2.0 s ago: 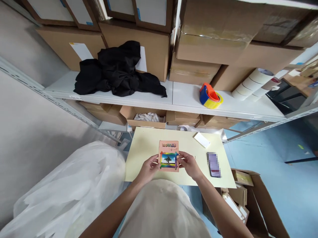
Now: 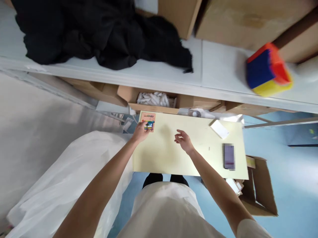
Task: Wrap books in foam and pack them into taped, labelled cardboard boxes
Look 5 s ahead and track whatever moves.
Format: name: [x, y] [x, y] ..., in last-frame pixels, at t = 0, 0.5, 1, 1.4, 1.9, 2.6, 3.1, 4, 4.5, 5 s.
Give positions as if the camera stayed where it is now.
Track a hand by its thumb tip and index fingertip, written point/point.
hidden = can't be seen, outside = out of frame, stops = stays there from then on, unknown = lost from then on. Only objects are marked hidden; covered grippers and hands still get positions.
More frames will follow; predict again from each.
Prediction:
orange and blue tape dispenser with yellow tape: [267, 71] [267, 71] [276, 82] [236, 142] [211, 149] [211, 147] stops
left hand: [149, 129]/[149, 123] [259, 94]/[246, 82] [281, 93]/[268, 76] [240, 157]/[229, 141] [214, 160]/[207, 149] [216, 160]/[208, 147] [205, 172]/[199, 165] outside/[123, 227] outside outside
right hand: [174, 136]/[175, 131] [302, 85]/[301, 78] [292, 94]/[290, 85] [244, 157]/[248, 146] [216, 159]/[219, 151] [213, 159]/[220, 148] [217, 169]/[215, 163] [136, 214]/[137, 206] outside outside

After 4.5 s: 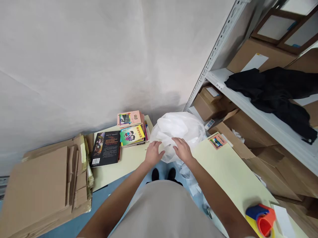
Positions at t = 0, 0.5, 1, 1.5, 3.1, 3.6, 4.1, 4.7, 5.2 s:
white foam sheet: hidden [170, 138] [198, 141] [224, 160] [227, 176] [217, 173] stops
left hand: [163, 152]/[163, 145] [168, 140]/[168, 134] [185, 138]/[185, 138] [214, 142]/[206, 149] [213, 150]/[213, 148] [206, 148]/[206, 143] [203, 169]/[207, 156] [215, 149]/[209, 140] [215, 144]/[213, 143]
right hand: [174, 148]/[170, 141] [174, 138]/[174, 137] [216, 144]/[217, 142] [247, 172]/[248, 163] [256, 205]/[250, 204] [244, 208]/[243, 206] [219, 195]/[230, 190] [220, 162]/[225, 159] [217, 149]/[218, 147]

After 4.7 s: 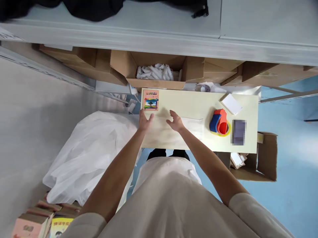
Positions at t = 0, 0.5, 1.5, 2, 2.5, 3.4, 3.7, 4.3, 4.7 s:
small pink book with tree picture: [151, 100] [151, 102] [192, 133] [193, 134] [193, 133] [199, 136] [202, 135] [188, 130] [188, 130]
white foam sheet: [172, 132] [172, 132] [172, 132] [172, 132] [174, 132] [177, 131] [180, 126] [175, 129] [175, 129]
left hand: [153, 115]/[143, 109] [149, 108]/[149, 107] [187, 143]/[187, 137] [188, 148]/[188, 137] [188, 149]/[188, 137] [196, 148]/[196, 137] [202, 152]/[202, 140] [179, 138]/[180, 135] [178, 138]/[180, 132]
right hand: [167, 121]/[170, 110] [154, 113]/[155, 107] [197, 139]/[196, 137] [198, 139]/[202, 131] unknown

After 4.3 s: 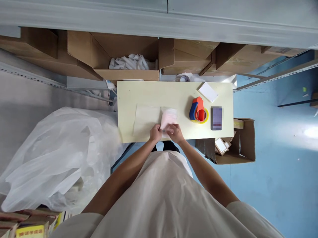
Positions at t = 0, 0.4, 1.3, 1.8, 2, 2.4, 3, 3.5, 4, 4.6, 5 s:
small pink book with tree picture: [168, 120] [168, 121] [164, 120] [157, 119] [157, 120] [163, 119] [152, 122] [150, 119] [131, 94] stops
white foam sheet: [157, 122] [157, 122] [155, 121] [155, 122] [155, 122] [162, 121] [152, 124] [151, 122] [132, 97] stops
left hand: [161, 130]/[162, 127] [160, 129]/[161, 123] [160, 125]/[163, 125] [153, 128]/[152, 124] [155, 133]/[154, 124] [163, 130]/[165, 127] [151, 129]/[147, 127] [152, 134]/[146, 130] [133, 110]/[126, 106] [133, 113]/[125, 109] [140, 124]/[137, 119]
right hand: [168, 132]/[168, 125] [170, 132]/[171, 125] [161, 129]/[164, 124] [165, 131]/[168, 125] [163, 130]/[166, 124] [166, 130]/[167, 124] [160, 135]/[163, 128] [155, 133]/[158, 126] [133, 109]/[138, 104] [132, 111]/[137, 106] [139, 123]/[140, 120]

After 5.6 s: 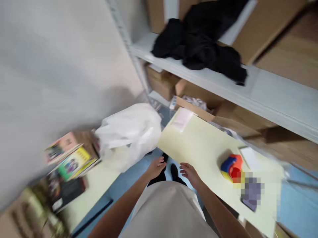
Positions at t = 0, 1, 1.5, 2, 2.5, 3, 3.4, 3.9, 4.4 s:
small brown cardboard box: hidden outside outside outside outside outside [174, 203] [206, 164] [201, 148]
left hand: [166, 165]/[164, 159] outside outside outside outside outside [143, 181]/[144, 169] [182, 141]/[176, 136] [185, 133]/[182, 126]
right hand: [181, 165]/[181, 165] outside outside outside outside/[52, 222] [114, 204]/[124, 185] [219, 206]/[219, 198] [236, 180]/[234, 177] [219, 161]/[217, 162]

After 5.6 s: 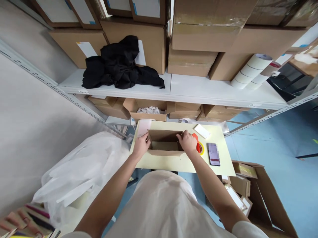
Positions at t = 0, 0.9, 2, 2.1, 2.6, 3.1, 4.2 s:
left hand: [149, 140]/[151, 133] [157, 150]/[156, 133] [155, 152]/[156, 148] [154, 150]/[155, 149] [152, 145]/[147, 136] [152, 147]/[148, 135] [153, 146]/[154, 138]
right hand: [178, 135]/[183, 136] [178, 134]/[182, 138] [175, 153]/[176, 152] [174, 151]/[177, 151] [173, 147]/[176, 128] [176, 149]/[173, 144] [177, 158]/[179, 142]

